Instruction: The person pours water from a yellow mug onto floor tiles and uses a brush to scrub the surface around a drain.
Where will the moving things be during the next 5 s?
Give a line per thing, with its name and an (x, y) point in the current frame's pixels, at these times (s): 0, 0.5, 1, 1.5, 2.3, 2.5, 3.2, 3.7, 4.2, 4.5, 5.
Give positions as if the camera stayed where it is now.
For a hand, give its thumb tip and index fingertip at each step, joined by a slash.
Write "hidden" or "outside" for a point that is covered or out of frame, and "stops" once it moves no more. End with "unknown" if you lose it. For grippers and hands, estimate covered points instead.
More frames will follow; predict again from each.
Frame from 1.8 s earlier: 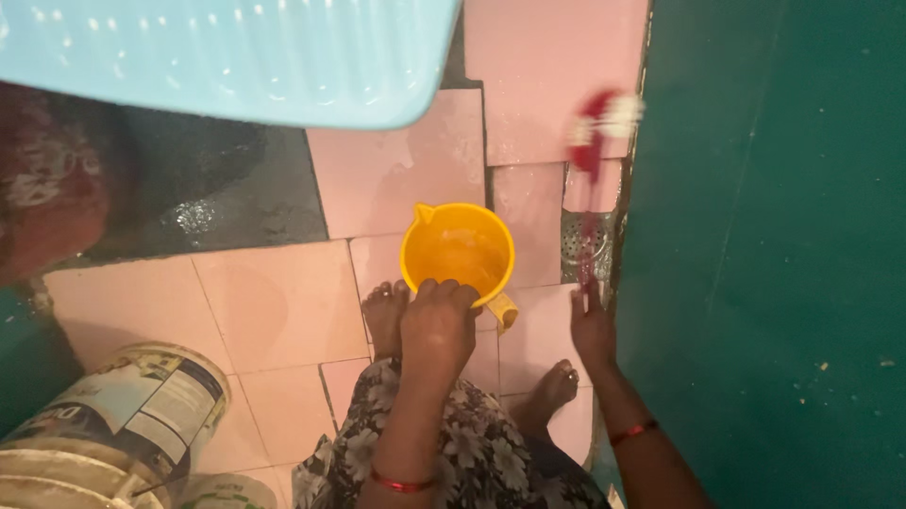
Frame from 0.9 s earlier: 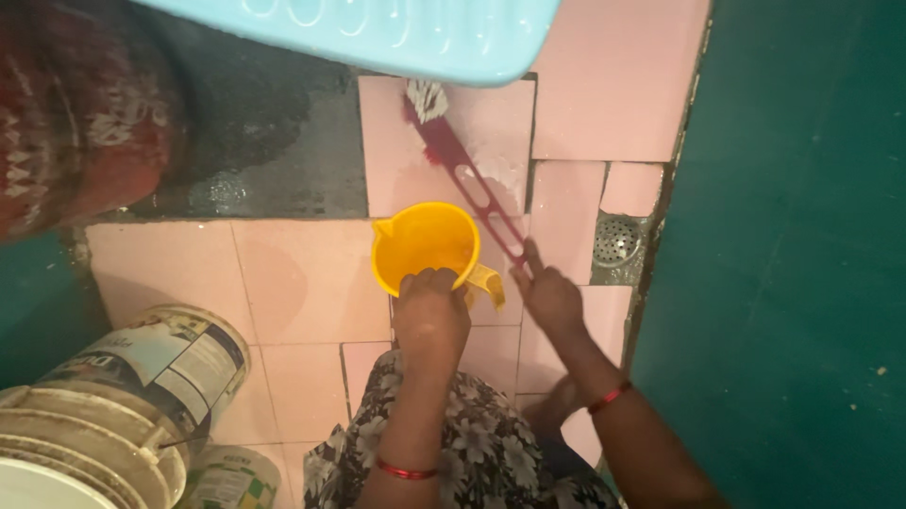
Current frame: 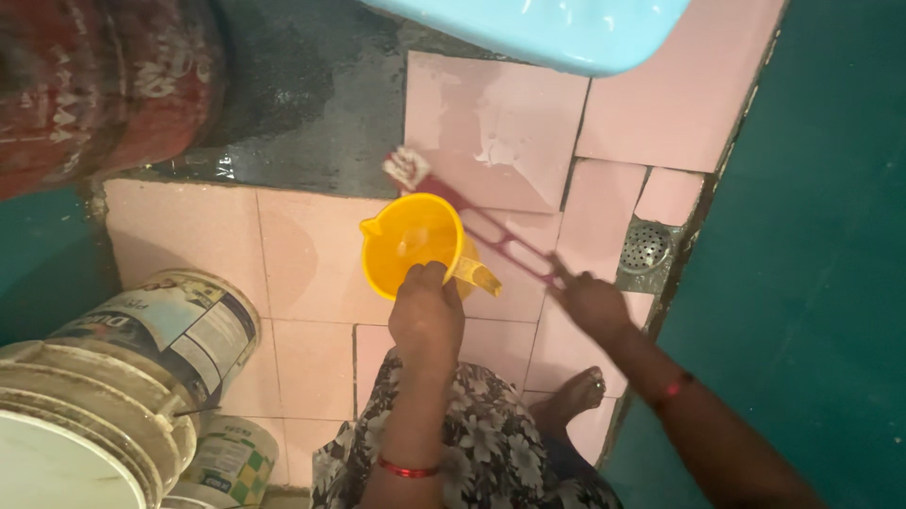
yellow plastic mug: (415, 247) (417, 251) (416, 245) (434, 241) (439, 237) (437, 237) (448, 238) (446, 239) (451, 232) (467, 236) (495, 227)
red long-handled scrub brush: (478, 223) (513, 187) (556, 228) (571, 247) (650, 175) (649, 148) (638, 152) (567, 149) (588, 194) (671, 220) (688, 138)
left hand: (450, 280)/(442, 278) (452, 289)/(447, 283) (451, 286)/(447, 280) (466, 287)/(461, 270) (463, 288)/(464, 282) (459, 288)/(463, 280) (469, 292)/(471, 279) (460, 295)/(465, 280) (464, 290)/(468, 277) (480, 288)/(482, 276) (506, 283)/(509, 272)
right hand: (549, 292)/(553, 253) (547, 289)/(564, 258) (580, 324)/(599, 297) (604, 335)/(622, 308) (629, 270)/(654, 253) (610, 239)/(625, 233) (596, 247)/(616, 234) (580, 236)/(605, 210) (570, 285)/(594, 270) (619, 290)/(644, 281) (620, 220)/(635, 212)

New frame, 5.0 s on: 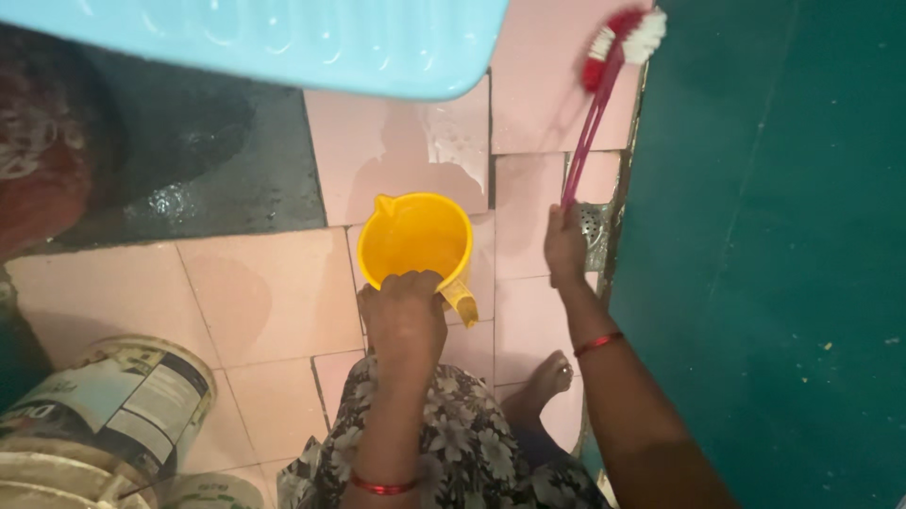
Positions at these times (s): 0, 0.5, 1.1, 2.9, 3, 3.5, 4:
yellow plastic mug: (415, 245) (457, 219) (484, 209) (458, 209) (463, 209) (466, 197) (494, 173)
red long-handled scrub brush: (595, 120) (589, 68) (526, 41) hidden hidden (514, 112) (507, 198)
left hand: (436, 298)/(437, 287) (472, 272)/(475, 262) (500, 262)/(503, 250) (477, 268)/(482, 248) (481, 266)/(486, 245) (487, 246)/(504, 200) (511, 232)/(535, 192)
right hand: (547, 208)/(562, 197) (571, 150)/(585, 142) (558, 129)/(580, 105) unknown

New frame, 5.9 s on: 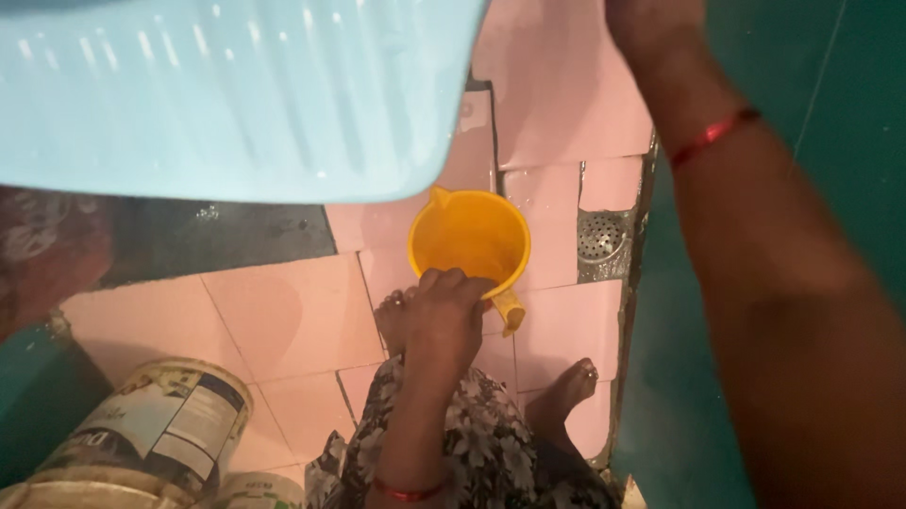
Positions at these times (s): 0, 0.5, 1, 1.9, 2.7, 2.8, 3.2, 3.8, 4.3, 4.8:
yellow plastic mug: (470, 243) (473, 230) (472, 228) (493, 232) (488, 245) (485, 247) (493, 273) (461, 300) (455, 324) (427, 331)
red long-handled scrub brush: hidden hidden hidden (629, 65) (618, 99) (595, 122) (573, 205) (508, 211) (505, 232) (440, 236)
left hand: (482, 305)/(489, 286) (487, 296)/(493, 276) (487, 294)/(494, 276) (508, 296)/(515, 273) (503, 306)/(504, 288) (503, 308)/(505, 290) (506, 331)/(514, 312) (479, 355)/(483, 339) (467, 372)/(475, 349) (442, 367)/(455, 344)

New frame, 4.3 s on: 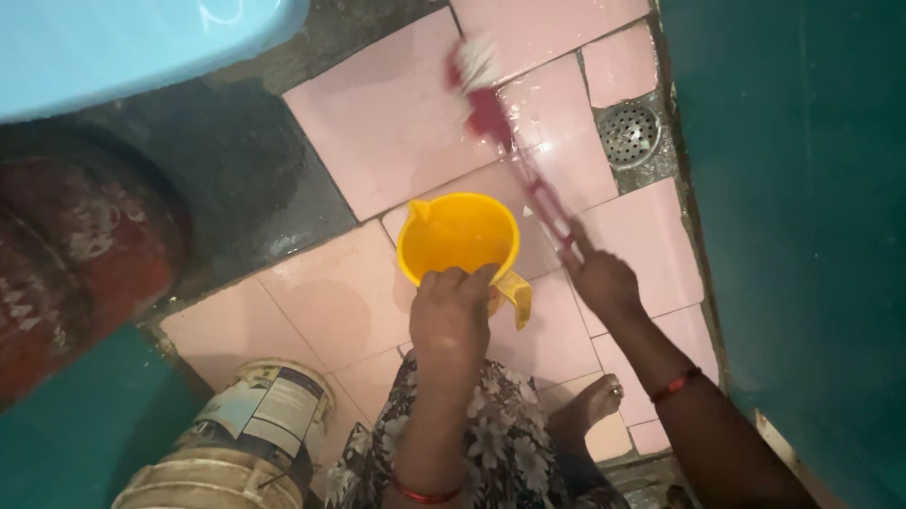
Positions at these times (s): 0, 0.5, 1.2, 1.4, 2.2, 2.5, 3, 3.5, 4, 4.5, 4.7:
yellow plastic mug: (459, 243) (427, 253) (442, 228) (450, 230) (438, 229) (438, 226) (437, 226) (446, 227) (444, 223) (446, 223) (453, 222)
red long-handled scrub brush: (520, 164) (452, 185) (545, 186) (586, 185) (521, 192) (578, 186) (538, 191) (624, 167) (543, 193) (601, 180) (566, 221)
left hand: (485, 291)/(487, 265) (453, 287)/(461, 260) (468, 285)/(472, 266) (473, 288)/(477, 266) (464, 282)/(467, 262) (464, 282)/(465, 261) (463, 279)/(466, 258) (469, 280)/(474, 258) stops
right hand: (556, 258)/(571, 223) (509, 277)/(518, 238) (580, 280)/(596, 256) (570, 275)/(583, 257) (546, 288)/(563, 265) (556, 280)/(576, 263) (571, 288)/(590, 261) (592, 271)/(616, 246) (591, 282)/(613, 249) (606, 279)/(629, 251) (606, 309)/(625, 280)

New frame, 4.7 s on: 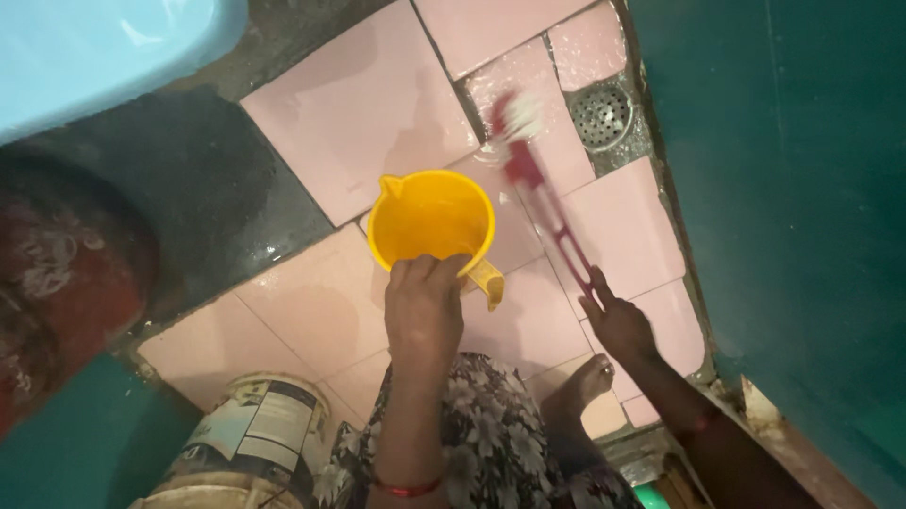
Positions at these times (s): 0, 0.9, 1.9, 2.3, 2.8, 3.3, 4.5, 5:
yellow plastic mug: (432, 225) (512, 243) (574, 290) (551, 231) (531, 236) (513, 236) (487, 236) (511, 246)
red long-handled scrub brush: (546, 209) (596, 191) (512, 230) (578, 248) (629, 232) (628, 167) (587, 205) (571, 153)
left hand: (452, 283)/(462, 259) (526, 301)/(531, 279) (577, 314)/(567, 303) (562, 298)/(560, 276) (542, 297)/(541, 280) (533, 295)/(529, 279) (511, 296)/(505, 281) (532, 300)/(527, 282)
right hand: (592, 295)/(608, 264) (595, 295)/(618, 270) (574, 331)/(583, 311) (578, 339)/(596, 308) (640, 322)/(668, 291) (635, 268)/(667, 238) (558, 296)/(587, 268) (577, 247)/(601, 218)

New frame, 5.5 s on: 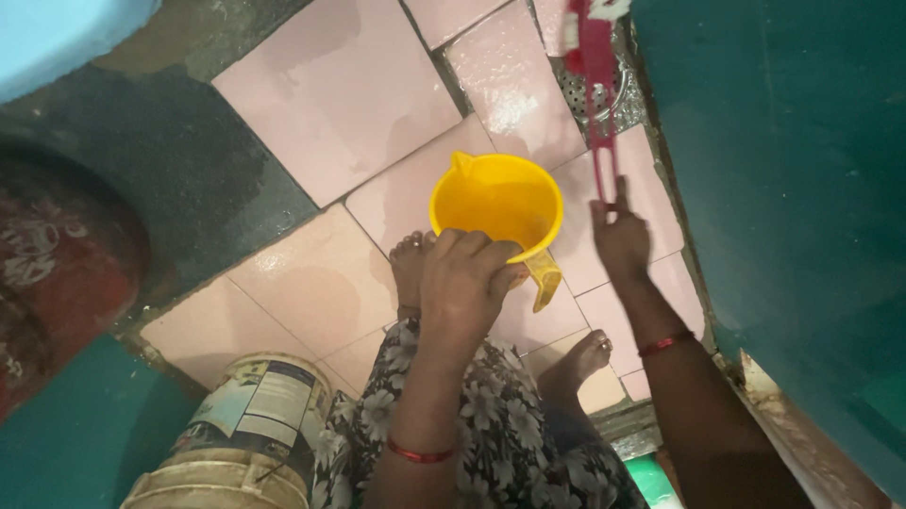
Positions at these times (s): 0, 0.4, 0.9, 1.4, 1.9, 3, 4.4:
yellow plastic mug: (495, 211) (488, 205) (479, 206) (482, 207) (483, 206) (485, 200) (471, 173)
red long-handled scrub brush: (602, 102) (578, 98) (517, 138) (584, 103) (521, 154) (588, 102) (400, 152)
left hand: (521, 272)/(512, 248) (519, 269)/(508, 246) (509, 266)/(499, 247) (514, 266)/(501, 248) (513, 268)/(503, 251) (515, 264)/(505, 245) (392, 210)/(400, 201)
right hand: (586, 210)/(613, 182) (571, 214)/(594, 184) (568, 220)/(589, 185) (582, 208)/(608, 175) (578, 226)/(598, 191) (595, 204)/(617, 171) (520, 224)/(520, 215)

